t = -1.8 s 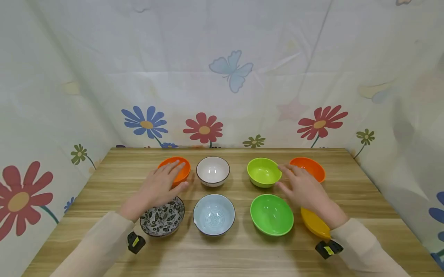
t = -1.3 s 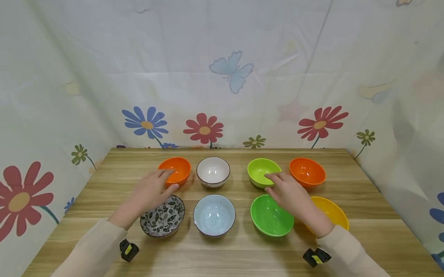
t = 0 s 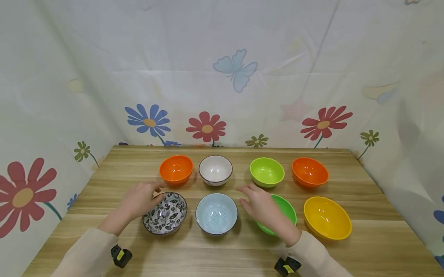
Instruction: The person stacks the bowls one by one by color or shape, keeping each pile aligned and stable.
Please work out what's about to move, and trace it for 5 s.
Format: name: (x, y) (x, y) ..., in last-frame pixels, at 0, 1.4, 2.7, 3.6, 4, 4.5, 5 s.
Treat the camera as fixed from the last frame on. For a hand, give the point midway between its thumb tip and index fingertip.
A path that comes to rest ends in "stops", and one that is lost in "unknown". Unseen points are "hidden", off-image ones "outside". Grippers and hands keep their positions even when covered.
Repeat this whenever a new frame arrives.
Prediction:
black and white floral bowl: (165, 214) (165, 214) (165, 213) (164, 206) (169, 201) (180, 196) (198, 198)
left hand: (171, 190) (167, 195) (165, 195) (165, 186) (169, 182) (182, 177) (199, 177)

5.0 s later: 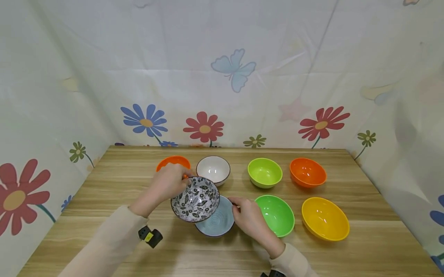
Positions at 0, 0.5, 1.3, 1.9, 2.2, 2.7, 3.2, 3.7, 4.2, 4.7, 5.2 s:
black and white floral bowl: (195, 199) (207, 203) (211, 209) (212, 212) stops
left hand: (197, 178) (206, 182) (211, 188) (212, 191) (213, 191) (214, 192) (214, 192) (214, 192) (214, 190) (208, 187) (202, 189)

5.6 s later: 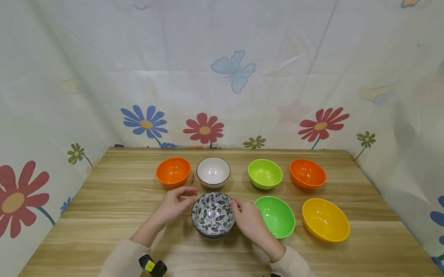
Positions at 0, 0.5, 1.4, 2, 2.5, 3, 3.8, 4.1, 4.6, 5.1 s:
right hand: (234, 200) (234, 202) (234, 202) (234, 201) (231, 195) (231, 195) (236, 202) (245, 199) (257, 198) (271, 198)

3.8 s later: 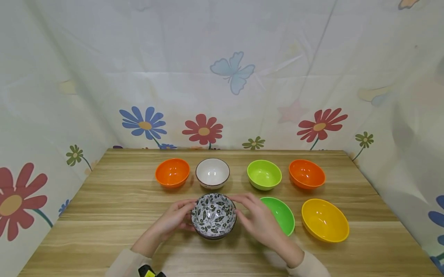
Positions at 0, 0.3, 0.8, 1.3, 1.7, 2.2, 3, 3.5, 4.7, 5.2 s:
large green plastic bowl: (280, 215) (280, 215) (280, 215) (280, 215) (280, 215) (280, 215) (280, 215) (280, 215) (273, 218) (271, 218)
right hand: (236, 203) (244, 200) (257, 199) (271, 198) (278, 201) (285, 200) (285, 201) stops

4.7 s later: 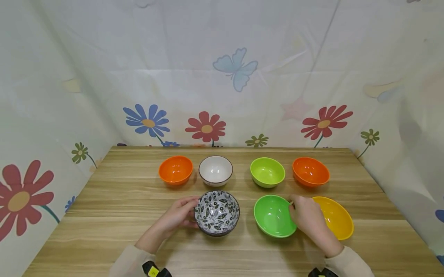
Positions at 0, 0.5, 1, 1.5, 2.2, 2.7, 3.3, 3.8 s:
large green plastic bowl: (275, 215) (274, 215) (272, 214) (270, 208) (263, 203) (257, 198) (249, 196) (240, 196)
right hand: (290, 202) (290, 202) (287, 200) (284, 193) (277, 185) (270, 180) (263, 177) (254, 177)

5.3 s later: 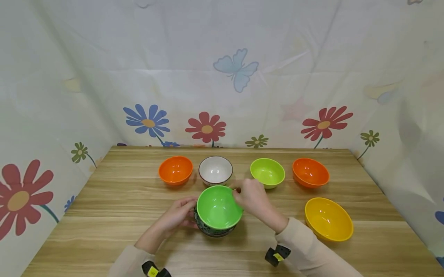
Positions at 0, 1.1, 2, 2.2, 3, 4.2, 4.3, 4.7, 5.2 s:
right hand: (235, 189) (232, 190) (231, 191) (231, 191) (230, 187) (245, 195) (248, 197) (260, 200) (283, 200)

